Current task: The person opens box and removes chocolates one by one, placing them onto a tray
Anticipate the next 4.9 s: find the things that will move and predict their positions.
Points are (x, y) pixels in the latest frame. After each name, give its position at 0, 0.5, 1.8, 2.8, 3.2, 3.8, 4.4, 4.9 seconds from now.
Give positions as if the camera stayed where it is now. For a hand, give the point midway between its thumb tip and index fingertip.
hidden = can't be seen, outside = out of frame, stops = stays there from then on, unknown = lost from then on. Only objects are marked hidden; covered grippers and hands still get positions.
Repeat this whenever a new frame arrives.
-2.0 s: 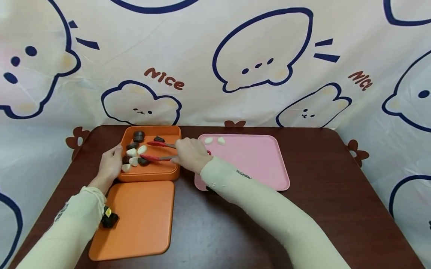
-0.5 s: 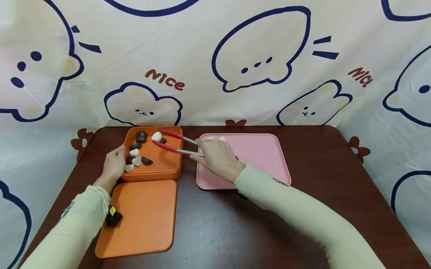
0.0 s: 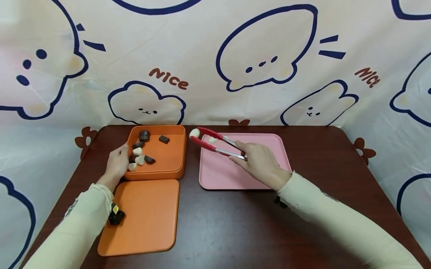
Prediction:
red-tipped metal tongs: (222, 146) (252, 145) (243, 143) (178, 157) (171, 159) (165, 158) (161, 161) (158, 158)
white chocolate piece: (195, 134) (227, 132) (240, 140) stops
right hand: (226, 152) (256, 154) (245, 145) (185, 163) (178, 165) (170, 163) (165, 167) (164, 164)

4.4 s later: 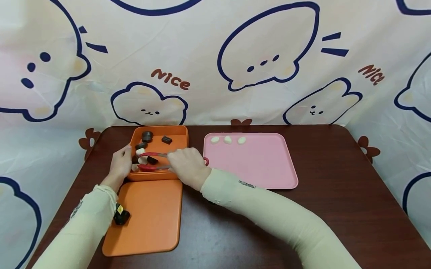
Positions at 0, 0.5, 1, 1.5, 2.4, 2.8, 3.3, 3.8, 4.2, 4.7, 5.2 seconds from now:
red-tipped metal tongs: (163, 161) (160, 159) (162, 156) (167, 157) (178, 157) (183, 157) (192, 154) (204, 154) (218, 153) (237, 154) (254, 153)
white chocolate piece: (143, 160) (143, 159) (141, 156) (142, 153) (152, 153) (155, 151) (164, 146) (175, 145) (189, 143) (209, 142) (228, 140)
right hand: (167, 167) (166, 164) (169, 164) (174, 164) (185, 164) (189, 163) (199, 163) (212, 164) (223, 163) (241, 163) (259, 164)

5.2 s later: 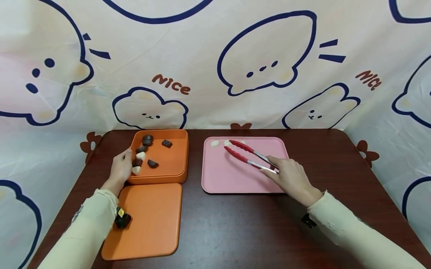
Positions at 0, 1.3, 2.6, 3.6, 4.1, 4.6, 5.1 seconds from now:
red-tipped metal tongs: (253, 157) (274, 152) (275, 151) (242, 149) (219, 151) (203, 149) (193, 150)
white chocolate piece: (228, 143) (251, 141) (254, 143) stops
right hand: (258, 167) (278, 159) (280, 159) (246, 159) (223, 158) (210, 158) (200, 159)

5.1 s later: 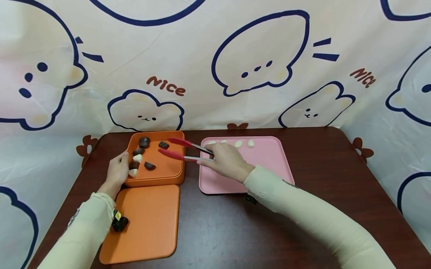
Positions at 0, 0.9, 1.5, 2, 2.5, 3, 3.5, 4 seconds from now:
red-tipped metal tongs: (189, 152) (173, 155) (164, 156) (158, 158) (156, 157) (166, 152) (166, 152) (169, 151)
white chocolate piece: (137, 158) (137, 158) (137, 158) (137, 158) (137, 156) (150, 150) (151, 149) (150, 146)
right hand: (196, 160) (180, 160) (169, 163) (164, 163) (161, 161) (171, 157) (170, 157) (176, 158)

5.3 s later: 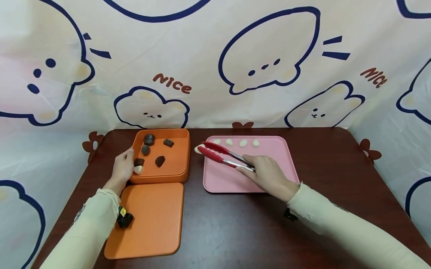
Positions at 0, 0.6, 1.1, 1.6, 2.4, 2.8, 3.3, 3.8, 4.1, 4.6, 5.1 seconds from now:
red-tipped metal tongs: (227, 157) (262, 155) (279, 153) (288, 152) (280, 147) (250, 149) (213, 153) (188, 154) (175, 159) (167, 164) (164, 165)
white chocolate piece: (199, 149) (237, 144) (253, 141) (265, 142) stops
right hand: (233, 167) (267, 163) (284, 160) (292, 161) (284, 154) (254, 158) (221, 162) (194, 161) (181, 163) (171, 166) (166, 169)

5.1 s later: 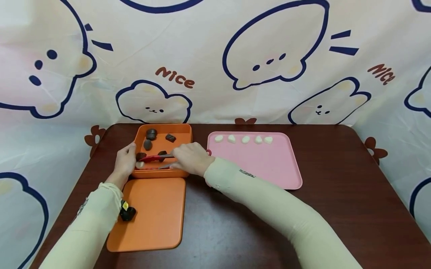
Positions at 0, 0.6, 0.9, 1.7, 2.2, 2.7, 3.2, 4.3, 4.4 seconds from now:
red-tipped metal tongs: (166, 161) (169, 154) (187, 151) (261, 157) (279, 155) (298, 151) (302, 153) (266, 147) (262, 148)
white chocolate piece: (140, 164) (143, 152) (159, 143) (234, 142) (254, 139) (276, 136) (279, 141) stops
right hand: (168, 164) (176, 158) (194, 158) (266, 169) (283, 166) (301, 161) (304, 163) (273, 156) (268, 156)

